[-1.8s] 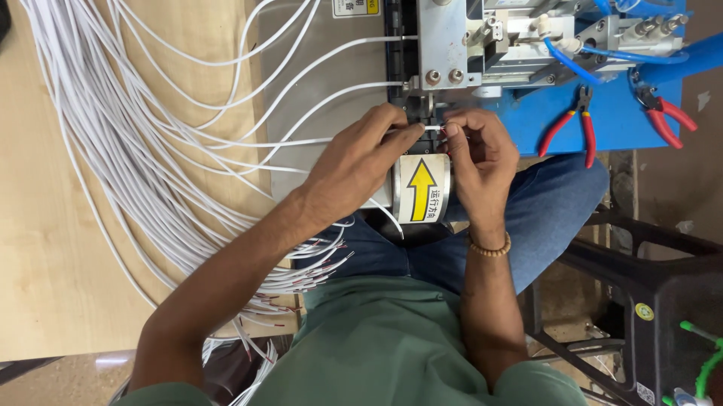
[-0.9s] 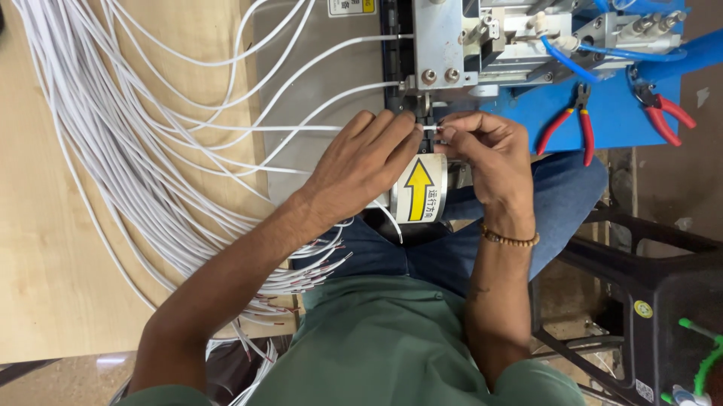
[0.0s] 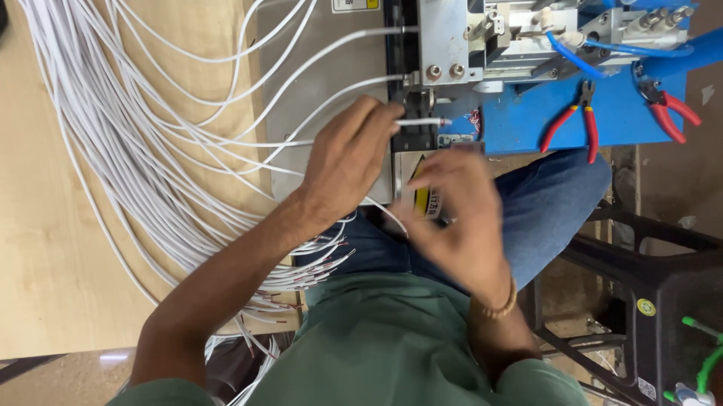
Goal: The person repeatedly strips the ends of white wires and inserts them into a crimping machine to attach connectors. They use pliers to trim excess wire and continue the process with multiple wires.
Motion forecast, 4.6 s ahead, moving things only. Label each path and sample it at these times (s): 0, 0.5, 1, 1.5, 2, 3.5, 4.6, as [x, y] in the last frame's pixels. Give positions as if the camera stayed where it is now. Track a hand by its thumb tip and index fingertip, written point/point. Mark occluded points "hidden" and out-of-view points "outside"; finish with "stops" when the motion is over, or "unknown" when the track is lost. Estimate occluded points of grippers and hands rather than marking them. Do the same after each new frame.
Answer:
white wire: [305, 142] [329, 109] stops
white wire: [291, 171] [315, 155] [319, 155] [322, 154] [319, 153] [322, 131] [321, 125]
left hand: [387, 136]/[398, 111] [413, 173]/[417, 155] [423, 187]/[432, 168] [419, 190]/[430, 171] [411, 177]/[427, 161] [408, 162]/[427, 143] [402, 151]/[416, 123]
right hand: [422, 180]/[427, 173] [424, 195]/[436, 175] [453, 188]/[490, 171] [445, 192]/[458, 176] [446, 185]/[458, 170] [458, 153]/[452, 145] [457, 121]/[455, 124]

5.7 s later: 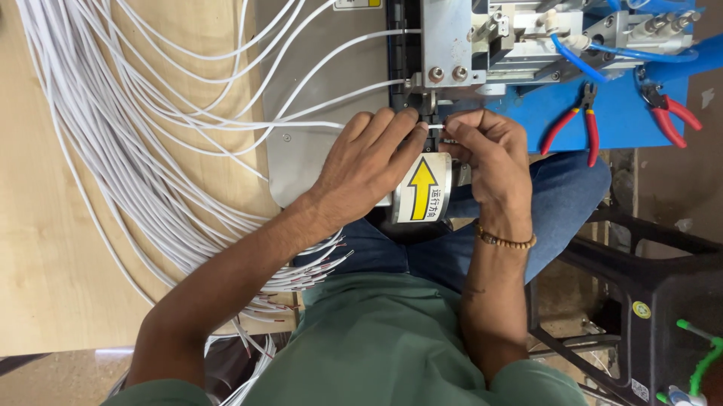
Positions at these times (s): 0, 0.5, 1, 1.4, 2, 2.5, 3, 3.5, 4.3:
white wire: [322, 124] [320, 127] [311, 148] [300, 145] [338, 61] stops
white wire: hidden hidden hidden hidden [256, 147] [260, 162] [317, 173] [334, 179] [338, 176]
left hand: [401, 149]/[415, 124] [401, 151]/[415, 124] [397, 148]/[409, 122] [387, 143]/[403, 119] [366, 110]/[373, 92] [359, 126]/[374, 116] [414, 161]/[414, 109] [425, 182]/[427, 173] [422, 191]/[440, 176]
right hand: [457, 122]/[451, 124] [456, 127]/[453, 125] [444, 125]/[444, 117] [473, 122]/[469, 122] [335, 228]/[343, 200] [323, 228]/[320, 216] [398, 212]/[408, 197] [440, 195]/[452, 176] [451, 197]/[468, 174]

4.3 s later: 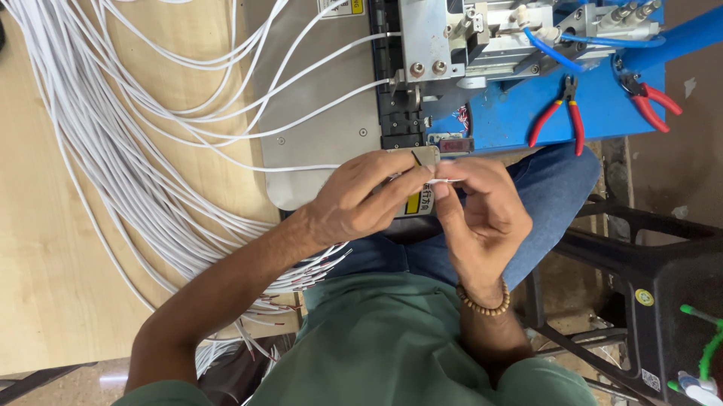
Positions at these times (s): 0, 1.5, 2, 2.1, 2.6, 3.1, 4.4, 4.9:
white wire: [316, 167] [311, 138] [311, 136] [311, 133] [310, 128] [296, 165] [326, 125] [326, 125]
left hand: [410, 183]/[425, 166] [398, 161]/[419, 133] [389, 146]/[405, 121] [391, 145]/[403, 119] [388, 140]/[401, 118] [384, 147]/[395, 125] [405, 164]/[407, 151] [410, 180]/[415, 160]
right hand: [438, 187]/[453, 164] [449, 142]/[445, 135] [441, 115]/[437, 119] [444, 117]/[438, 121] [441, 121]/[438, 118] [436, 114]/[436, 118] [412, 181]/[422, 163] [434, 177]/[457, 159]

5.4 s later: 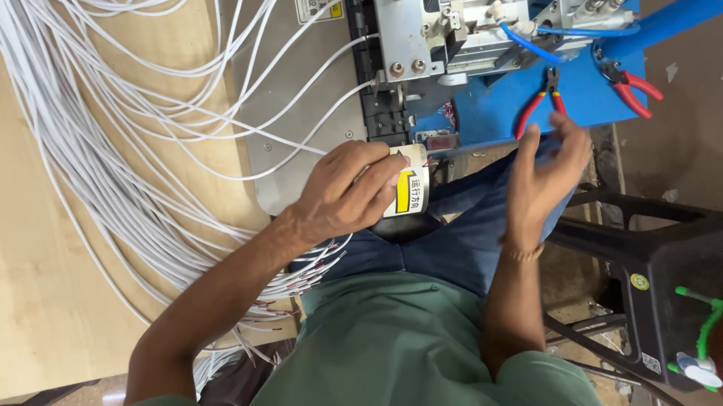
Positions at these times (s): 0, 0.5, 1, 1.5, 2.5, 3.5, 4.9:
red and yellow handled pliers: [548, 98] [549, 136] [436, 220] [427, 219] [429, 217] [449, 228] [425, 221]
white wire: [305, 148] [302, 148] [307, 153] [308, 154] [308, 159] stops
left hand: [393, 178]/[399, 158] [384, 176]/[396, 151] [380, 179]/[399, 165] [382, 182]/[404, 168] [397, 186]/[408, 170] [393, 188]/[402, 173] [410, 193]/[402, 173]
right hand: [530, 129]/[553, 119] [557, 139]/[541, 145] [422, 232]/[433, 193] [409, 219]/[424, 186] [420, 203]/[426, 205] [455, 239]/[444, 210] [408, 218]/[413, 210]

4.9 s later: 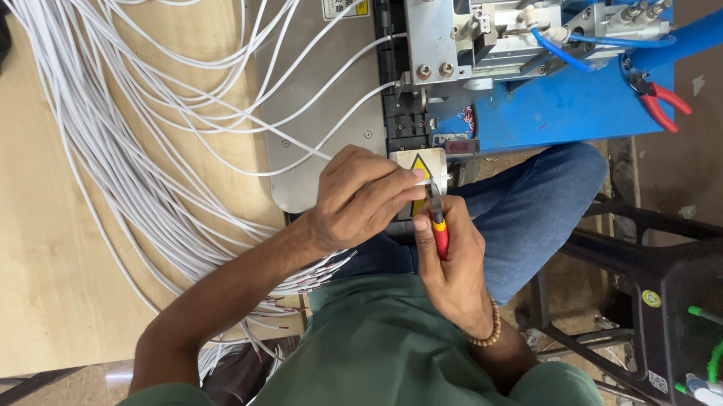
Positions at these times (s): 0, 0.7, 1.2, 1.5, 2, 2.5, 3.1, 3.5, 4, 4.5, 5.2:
red and yellow handled pliers: [438, 221] [436, 219] [435, 220] [434, 220] [433, 225] [435, 223] [441, 230] [435, 241] [589, 186] [574, 102] [564, 104]
left hand: [422, 192]/[416, 172] [416, 190]/[410, 177] [413, 189]/[413, 176] [413, 190]/[412, 179] [417, 194]/[411, 184] [416, 197]/[412, 186] [435, 235]/[409, 183] [423, 243]/[369, 210] [423, 189]/[378, 194] [406, 184]/[417, 159] [407, 193]/[424, 180]
right hand: [418, 218]/[424, 209] [419, 209]/[433, 187] [416, 212]/[430, 188] [414, 211]/[427, 187] [416, 216]/[424, 209] [414, 216]/[431, 192] [419, 236]/[424, 216] [413, 260]/[411, 230] [557, 193]/[586, 161] [570, 112]/[606, 87] [431, 199]/[456, 190]

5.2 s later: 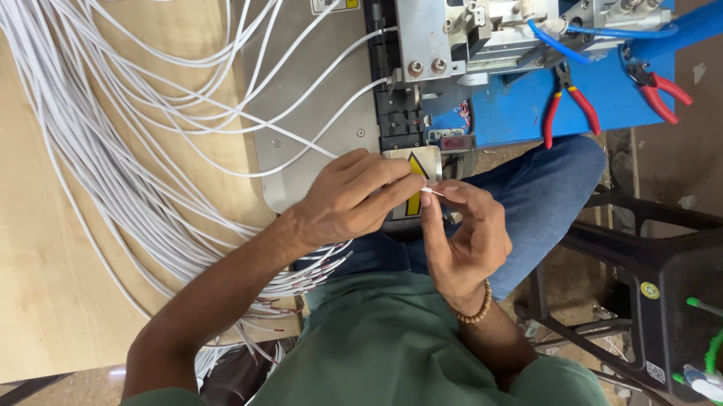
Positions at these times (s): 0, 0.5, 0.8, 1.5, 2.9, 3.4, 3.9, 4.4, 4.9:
white wire: [319, 148] [321, 150] [319, 150] [318, 153] [312, 134] [311, 139] [309, 140] [305, 137] [312, 126]
left hand: [402, 192]/[419, 178] [402, 192]/[415, 180] [405, 193]/[410, 179] [409, 192]/[412, 176] [383, 166]/[411, 141] [383, 171]/[406, 140] [378, 163]/[398, 126] [381, 159]/[402, 119] [394, 162]/[405, 131]
right hand: [427, 197]/[452, 188] [424, 194]/[434, 179] [423, 191]/[432, 179] [424, 190]/[435, 168] [449, 153]/[446, 156] [440, 132]/[441, 134] [443, 137]/[442, 137] [439, 151]/[442, 146] [445, 150]/[448, 148]

